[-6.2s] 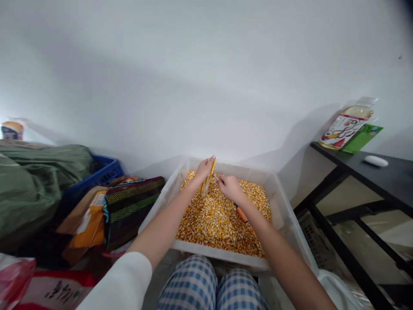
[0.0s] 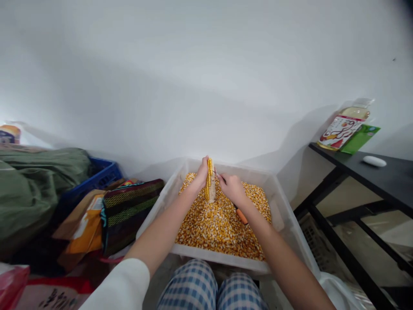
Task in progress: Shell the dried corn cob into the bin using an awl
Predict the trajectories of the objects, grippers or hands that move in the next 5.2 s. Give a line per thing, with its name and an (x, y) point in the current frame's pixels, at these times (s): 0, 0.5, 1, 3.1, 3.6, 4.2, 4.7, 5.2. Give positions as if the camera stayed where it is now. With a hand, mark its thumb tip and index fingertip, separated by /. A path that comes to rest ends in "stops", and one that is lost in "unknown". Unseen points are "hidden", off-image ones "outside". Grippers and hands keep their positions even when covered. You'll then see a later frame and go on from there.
partly shelled dried corn cob: hidden hidden (209, 180) (217, 185) (215, 184) (209, 182) stops

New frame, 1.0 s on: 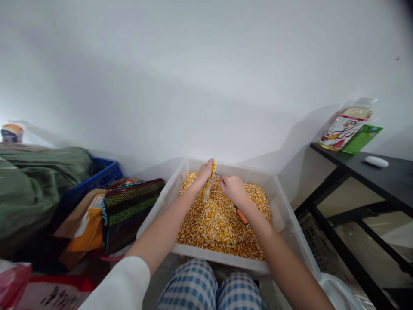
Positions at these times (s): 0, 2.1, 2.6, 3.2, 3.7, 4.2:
partly shelled dried corn cob: (210, 180) (217, 185) (215, 184) (210, 181) stops
right hand: (220, 179)/(222, 182) (220, 173)/(222, 179) (215, 178)/(223, 180) (225, 172)/(223, 179) (221, 177)/(222, 181) (221, 177)/(222, 182)

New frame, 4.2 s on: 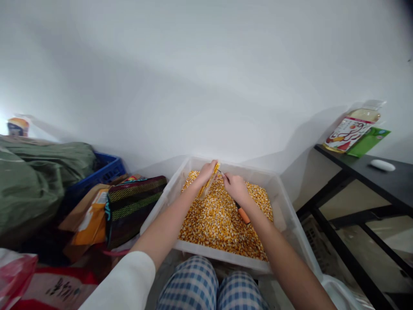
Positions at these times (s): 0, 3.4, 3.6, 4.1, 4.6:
partly shelled dried corn cob: (210, 180) (220, 186) (216, 182) (215, 182) (218, 188)
awl with dark green handle: (225, 176) (233, 169) stops
left hand: (217, 160)/(219, 172) (222, 159)/(228, 166) (220, 159)/(225, 165) (221, 159)/(225, 169) (227, 164)/(231, 169)
right hand: (223, 176)/(224, 181) (226, 170)/(227, 176) (228, 170)/(230, 176) (230, 167)/(231, 175) (225, 169)/(230, 171)

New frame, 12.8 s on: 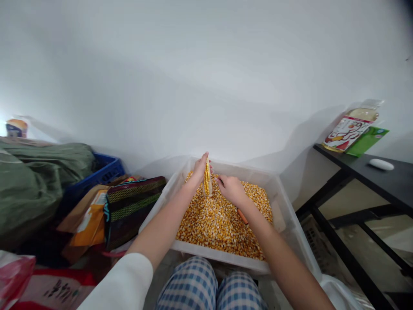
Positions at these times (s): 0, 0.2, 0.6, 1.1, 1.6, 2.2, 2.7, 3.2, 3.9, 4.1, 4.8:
left hand: (207, 153)/(210, 161) (208, 153)/(210, 161) (209, 153)/(211, 161) (213, 156)/(214, 164) (215, 158)/(216, 167) (222, 161)/(220, 170) (207, 154)/(210, 163) unknown

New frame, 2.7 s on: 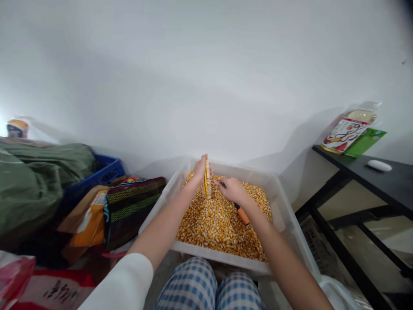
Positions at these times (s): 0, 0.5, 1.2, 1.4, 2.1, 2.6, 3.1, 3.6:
partly shelled dried corn cob: (208, 178) (212, 178) (209, 179) (210, 179) (210, 182) stops

